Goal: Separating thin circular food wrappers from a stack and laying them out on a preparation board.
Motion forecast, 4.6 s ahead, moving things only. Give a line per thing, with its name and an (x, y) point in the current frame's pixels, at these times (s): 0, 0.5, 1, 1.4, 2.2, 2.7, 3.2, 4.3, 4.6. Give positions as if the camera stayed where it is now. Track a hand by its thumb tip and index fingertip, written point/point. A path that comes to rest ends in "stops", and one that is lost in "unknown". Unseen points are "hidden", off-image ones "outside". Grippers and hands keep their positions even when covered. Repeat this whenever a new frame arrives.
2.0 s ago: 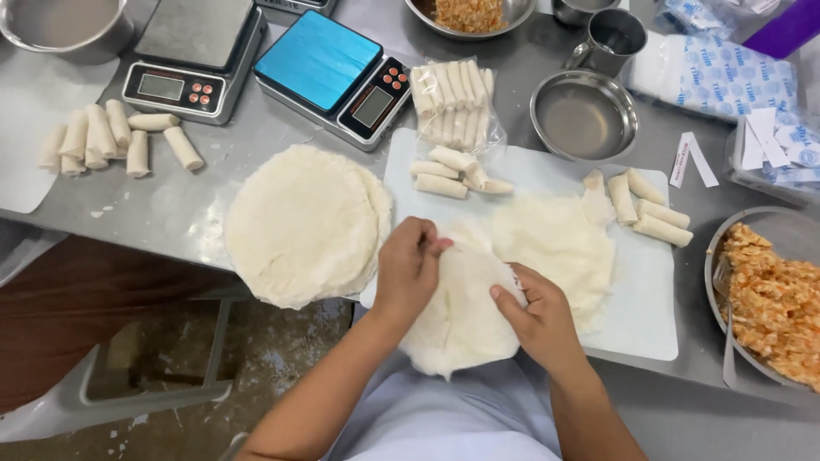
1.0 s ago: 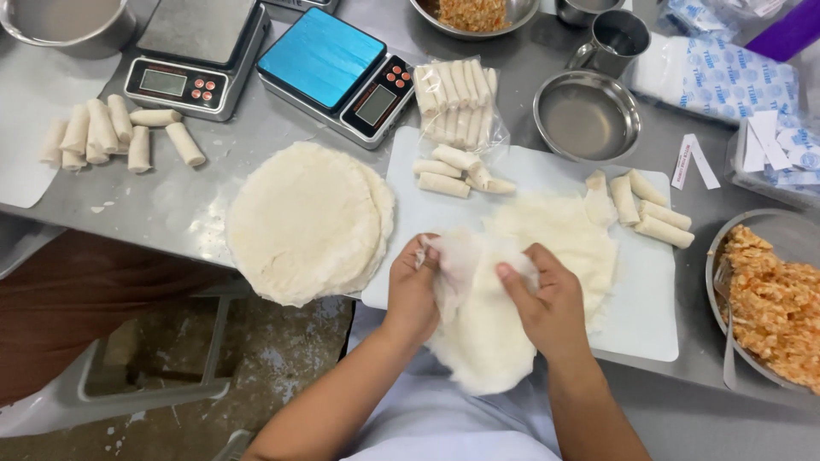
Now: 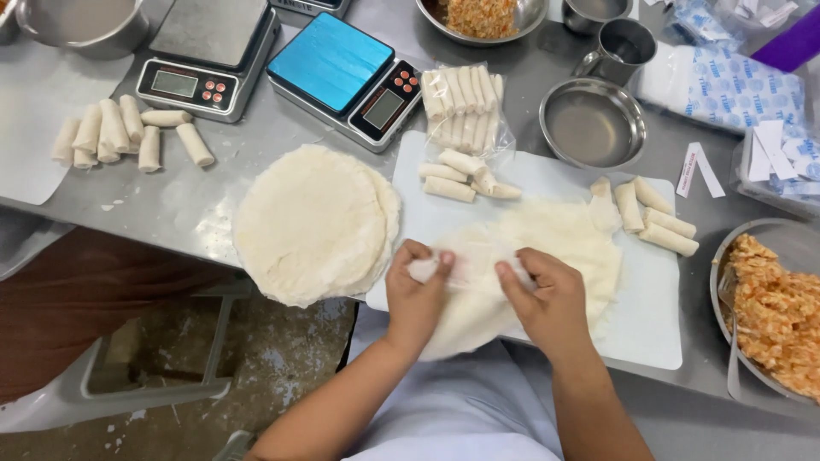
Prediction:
thin bunch of round white wrappers: (471, 295) (457, 307) (397, 276) (400, 253) (430, 285) (409, 233) (420, 221) (469, 252) (448, 258)
left hand: (446, 256)/(423, 264) (468, 271)/(435, 264) (348, 250)/(366, 271) (305, 214)/(292, 206) (368, 269)/(384, 267) (335, 195)/(363, 196) (475, 255)/(469, 214) (442, 264)/(442, 259) (344, 244)/(343, 241)
right hand: (501, 269)/(511, 280) (482, 272)/(488, 264) (435, 259)/(447, 250) (441, 213)/(448, 195) (441, 277)/(445, 236) (416, 245)/(446, 171) (451, 261)/(452, 247) (486, 264)/(488, 241) (520, 309)/(502, 256)

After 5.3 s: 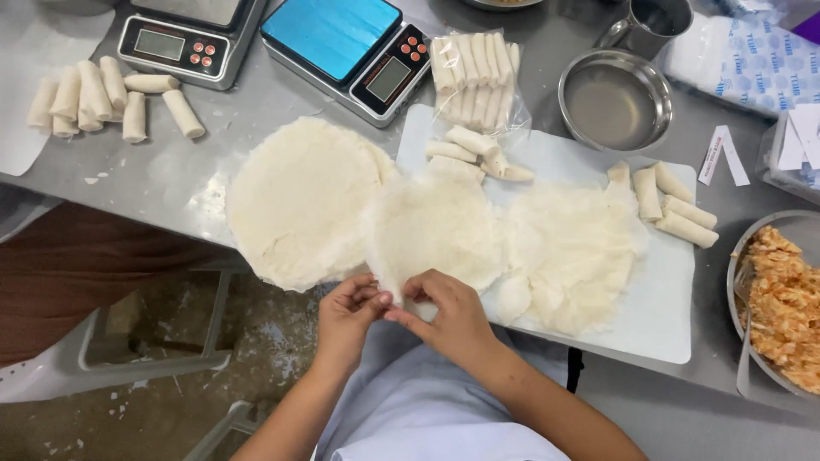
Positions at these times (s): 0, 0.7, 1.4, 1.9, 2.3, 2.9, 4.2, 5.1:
thin bunch of round white wrappers: (436, 237) (436, 240) (436, 240) (434, 257) (434, 283) (425, 318) (442, 321) (484, 306)
left hand: (387, 296)/(378, 279) (395, 301)/(386, 282) (386, 310)/(383, 282) (371, 326)/(393, 269) (389, 295)/(392, 281) (378, 304)/(393, 276) (408, 296)/(412, 294) (440, 271)/(450, 286)
right hand: (390, 312)/(405, 296) (409, 296)/(413, 302) (399, 287)/(412, 289) (426, 283)/(413, 284) (396, 307)/(403, 283) (425, 286)/(424, 279) (446, 257)/(459, 267) (605, 258)/(619, 278)

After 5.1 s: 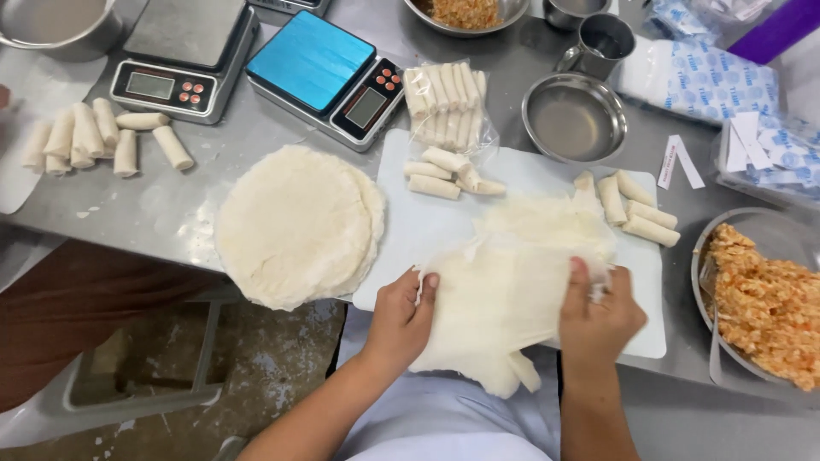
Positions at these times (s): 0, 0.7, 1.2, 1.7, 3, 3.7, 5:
thin bunch of round white wrappers: (468, 314) (483, 279) (499, 297) (431, 262) (428, 267) (429, 324) (429, 329)
single thin white wrapper: (545, 284) (550, 263) (567, 272) (658, 249) (539, 256) stops
left hand: (424, 282)/(435, 297) (433, 257)/(445, 263) (443, 280)/(464, 287) (381, 224)/(379, 210) (382, 323)/(390, 286) (384, 317)/(404, 290) (410, 322)/(407, 318)
right hand: (576, 261)/(591, 279) (579, 238)/(583, 241) (622, 238)/(638, 263) (709, 259)/(732, 202) (437, 286)/(423, 287) (403, 307)/(417, 289) (429, 309)/(452, 313)

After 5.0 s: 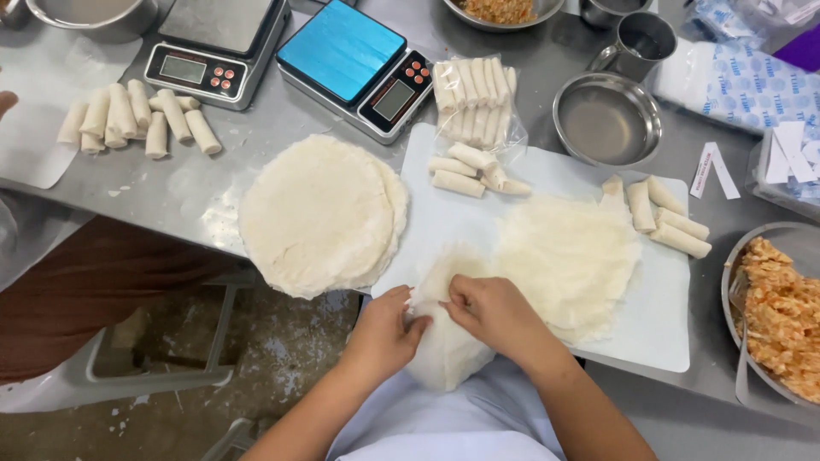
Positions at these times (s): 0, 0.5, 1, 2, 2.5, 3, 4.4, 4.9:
thin bunch of round white wrappers: (446, 327) (451, 293) (450, 301) (473, 319) (501, 307) (468, 265) (449, 262) (445, 260)
single thin white wrapper: hidden hidden hidden (528, 284) (598, 301) (675, 287) (568, 267) (568, 267)
left hand: (427, 318)/(424, 314) (430, 305)/(434, 297) (421, 321)/(436, 264) (442, 287)/(459, 294) (451, 263)/(465, 271) (420, 236)/(415, 228) (411, 322)/(421, 295) (411, 307)/(417, 304)
right hand: (446, 307)/(470, 312) (445, 290)/(446, 283) (465, 274)/(466, 275) (528, 265)/(540, 273) (658, 291)/(667, 300) (749, 275)/(732, 236) (446, 309)/(453, 309) (436, 296)/(447, 308)

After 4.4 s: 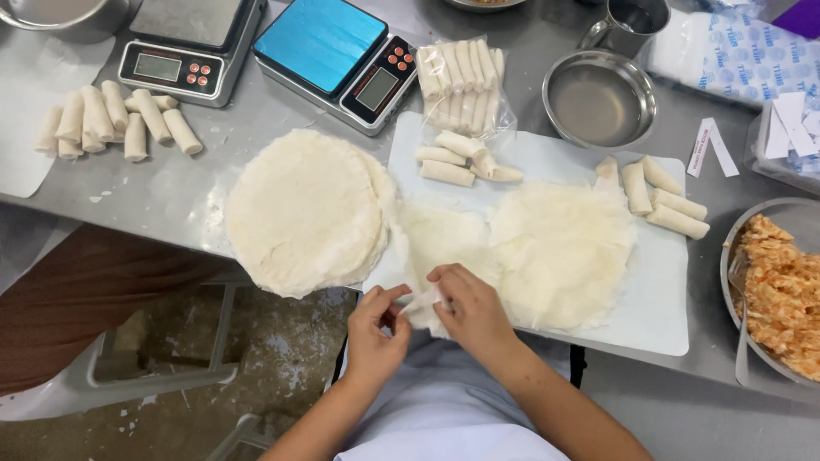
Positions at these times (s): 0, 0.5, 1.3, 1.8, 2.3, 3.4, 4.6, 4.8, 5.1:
thin bunch of round white wrappers: (439, 254) (434, 252) (436, 263) (434, 267) (433, 293) (414, 286) (425, 313) stops
left hand: (403, 316)/(412, 288) (402, 301)/(408, 298) (398, 304)/(403, 287) (393, 312)/(398, 280) (395, 313)/(410, 275) (399, 322)/(403, 309) (399, 312)/(411, 269) stops
right hand: (438, 301)/(445, 302) (426, 290)/(438, 301) (419, 306)/(430, 310) (433, 293)/(433, 289) (423, 290)/(424, 273) (441, 301)/(431, 295) (420, 294)/(427, 282) (444, 263)/(444, 269) (432, 273)/(437, 267)

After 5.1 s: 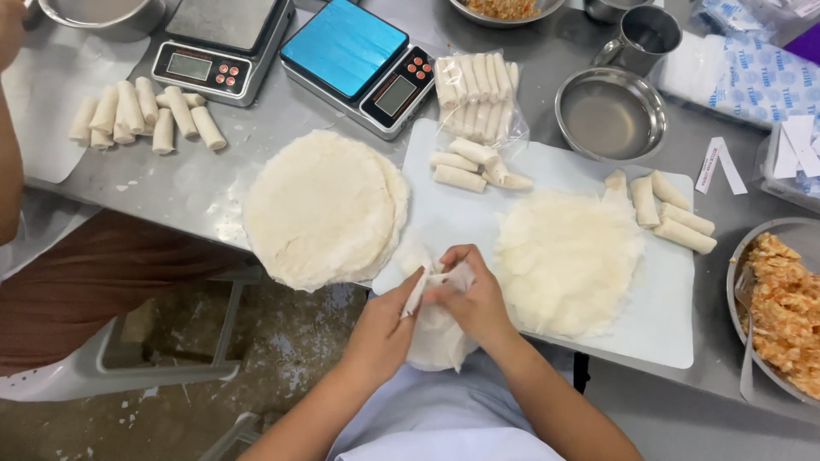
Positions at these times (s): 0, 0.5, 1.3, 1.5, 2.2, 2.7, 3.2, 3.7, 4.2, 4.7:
thin bunch of round white wrappers: (433, 318) (439, 313) (446, 307) (445, 313) (409, 304) (439, 251) (448, 255) (447, 258) (442, 259) (440, 258)
single thin white wrapper: hidden hidden hidden hidden (557, 278) (608, 263) (568, 264) stops
left hand: (405, 313)/(423, 269) (414, 305)/(424, 276) (425, 282)/(427, 281) (436, 290)/(431, 284) (341, 275)/(345, 255) (410, 290)/(390, 262) (417, 311)/(408, 292) (421, 307)/(415, 294) (422, 316)/(414, 297) (415, 317)/(402, 326)
right hand: (441, 275)/(447, 269) (460, 263)/(470, 267) (474, 267)/(482, 266) (482, 266)/(487, 270) (617, 240)/(631, 243) (657, 234)/(674, 215) (429, 311)/(435, 306) (427, 315)/(436, 304) (426, 313)/(438, 303) (425, 295)/(433, 298)

